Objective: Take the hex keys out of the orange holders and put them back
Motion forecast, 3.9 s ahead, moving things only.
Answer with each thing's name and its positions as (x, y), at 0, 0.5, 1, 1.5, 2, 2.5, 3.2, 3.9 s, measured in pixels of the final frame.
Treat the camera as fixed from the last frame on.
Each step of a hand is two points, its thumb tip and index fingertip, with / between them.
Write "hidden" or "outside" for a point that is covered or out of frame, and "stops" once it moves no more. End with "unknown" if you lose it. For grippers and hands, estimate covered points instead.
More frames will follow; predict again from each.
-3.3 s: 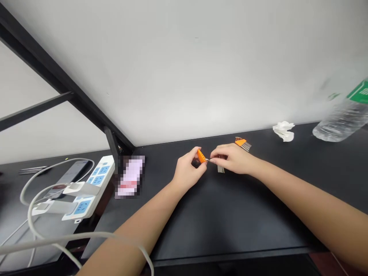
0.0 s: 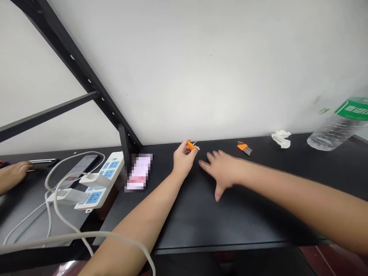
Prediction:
orange hex key holder: (190, 146) (195, 147) (197, 151) (195, 149) (195, 150) (197, 152) (204, 156) (208, 159)
large silver hex key: (197, 148) (201, 150) (203, 153) (200, 152) (201, 154) (202, 156) (210, 161) (213, 166)
silver hex key: (194, 143) (199, 145) (201, 148) (199, 147) (200, 149) (201, 151) (209, 155) hidden
silver hex key: hidden (226, 166) (226, 166) (226, 166) (226, 166) (226, 166) (226, 162) (216, 157)
left hand: (200, 148)/(194, 140) (202, 150)/(197, 143) (205, 153)/(201, 147) (202, 152)/(199, 146) (202, 155)/(199, 147) (202, 157)/(200, 147) (208, 162)/(208, 151) (212, 167)/(213, 156)
right hand: (219, 205)/(199, 163) (227, 265)/(192, 198) (211, 263)/(191, 200) (200, 265)/(186, 198) (201, 271)/(183, 209) (226, 159)/(219, 159) (232, 159)/(231, 159) (230, 156)/(220, 158)

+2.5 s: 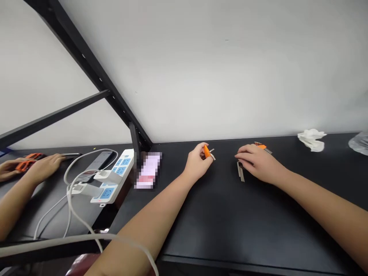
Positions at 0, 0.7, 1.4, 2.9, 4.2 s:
orange hex key holder: (206, 152) (214, 156) (219, 161) (219, 156) (222, 159)
large silver hex key: (213, 156) (221, 162) (225, 168) (225, 164) (228, 167)
silver hex key: (212, 150) (220, 156) hidden hidden hidden
silver hex key: (239, 169) (240, 164) (228, 159) hidden hidden
silver hex key: hidden (241, 174) (241, 174) (234, 159) (227, 160)
left hand: (212, 157)/(210, 146) (219, 163)/(219, 151) (223, 169)/(225, 157) (221, 164)/(221, 148) (223, 166)/(225, 151)
right hand: (241, 161)/(232, 160) (247, 161)/(246, 160) (245, 158)/(233, 160) (242, 159)/(243, 158) (242, 158)/(235, 160)

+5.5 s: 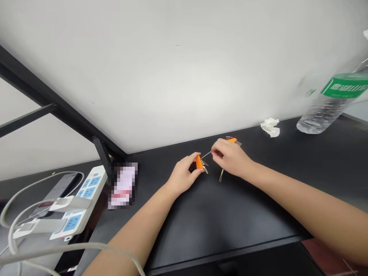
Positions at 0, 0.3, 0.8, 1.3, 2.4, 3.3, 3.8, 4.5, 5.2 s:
thin silver hex key: (206, 154) (205, 155) (206, 154) (204, 155) (207, 164) hidden hidden hidden hidden
thin silver hex key: (221, 176) (221, 176) (221, 176) (221, 176) (221, 176) (223, 171) (210, 155) stops
left hand: (202, 169)/(201, 154) (202, 169)/(200, 154) (203, 169)/(201, 155) (202, 169)/(201, 154) (206, 174)/(208, 158) (200, 168)/(205, 159) (200, 168)/(200, 153) (205, 170)/(200, 155) (206, 172)/(203, 157)
right hand: (216, 152)/(216, 156) (214, 153)/(215, 159) (215, 152)/(216, 159) (214, 155)/(211, 161) (210, 165)/(211, 166) (229, 169)/(227, 170) (217, 152)/(219, 152) (216, 150)/(216, 156) (216, 153)/(218, 162)

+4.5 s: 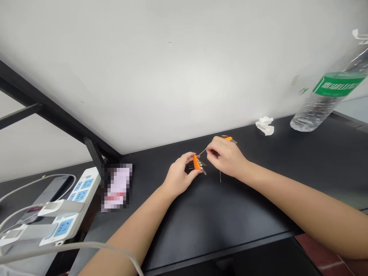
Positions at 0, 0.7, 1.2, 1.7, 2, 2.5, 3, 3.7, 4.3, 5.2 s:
orange hex key holder: (196, 163) (198, 164) (196, 163) (196, 164) (197, 166) (198, 166) (195, 165) (197, 165) (203, 173) (179, 155)
orange hex key holder: (228, 139) (228, 139) (228, 139) (228, 139) (228, 139) (228, 139) (228, 139) (228, 139) (228, 139) (220, 153)
large silver hex key: (204, 171) (205, 173) (204, 171) (204, 172) (204, 174) (205, 175) (201, 171) (204, 173) (210, 181) (185, 154)
thin silver hex key: (202, 153) (203, 155) (201, 158) (204, 159) (202, 161) (203, 160) hidden hidden hidden hidden
tiny silver hex key: (220, 177) (220, 177) (220, 177) (220, 177) (220, 177) (220, 177) (216, 173) (202, 159) (202, 165) hidden
left hand: (201, 170)/(196, 155) (202, 172)/(198, 157) (200, 170)/(197, 156) (202, 172)/(199, 157) (202, 173)/(201, 158) (202, 174)/(201, 158) (196, 169)/(200, 158) (201, 171)/(199, 157) (206, 178)/(206, 163) (181, 159)/(180, 147)
right hand: (211, 150)/(211, 156) (211, 153)/(214, 162) (209, 160)/(210, 167) (215, 158)/(218, 164) (209, 162)/(211, 169) (204, 163)/(209, 166) (226, 173)/(226, 175) (209, 160)/(211, 165) (199, 165)/(205, 160) (217, 148)/(222, 148)

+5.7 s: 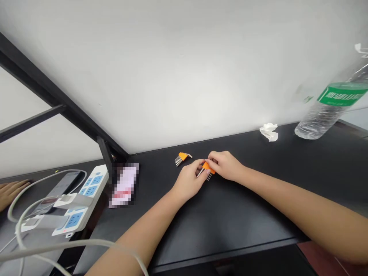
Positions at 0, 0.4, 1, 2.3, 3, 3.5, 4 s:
orange hex key holder: (209, 167) (204, 166) (203, 166) (204, 169) (199, 167) stops
bunch of large hex keys: (202, 172) (202, 174) hidden (208, 165) (211, 156) (216, 159) (218, 161)
bunch of small hex keys: (209, 176) (205, 175) hidden (200, 174) (195, 172) stops
left hand: (210, 171)/(209, 164) (207, 164)/(206, 162) (206, 165)/(205, 162) (203, 175)/(206, 162) (199, 172)/(201, 160) stops
right hand: (208, 161)/(211, 165) (206, 161)/(209, 168) (205, 163)/(207, 168) (208, 170)/(207, 171) (214, 153)/(217, 154) (219, 151)/(218, 152) (221, 156)/(215, 156)

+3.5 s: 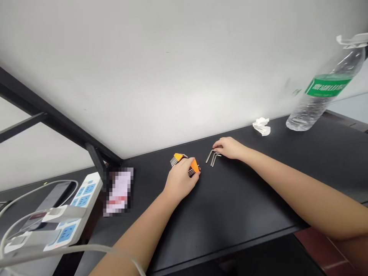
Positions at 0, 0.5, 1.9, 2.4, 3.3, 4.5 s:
bunch of small hex keys: (191, 172) (191, 172) (206, 162) (222, 157) (227, 155) (225, 156)
right hand: (214, 149)/(213, 151) (216, 154)/(210, 155) (211, 163)/(215, 166) (225, 155)/(229, 157) (228, 148)/(230, 153) (223, 150)/(219, 151)

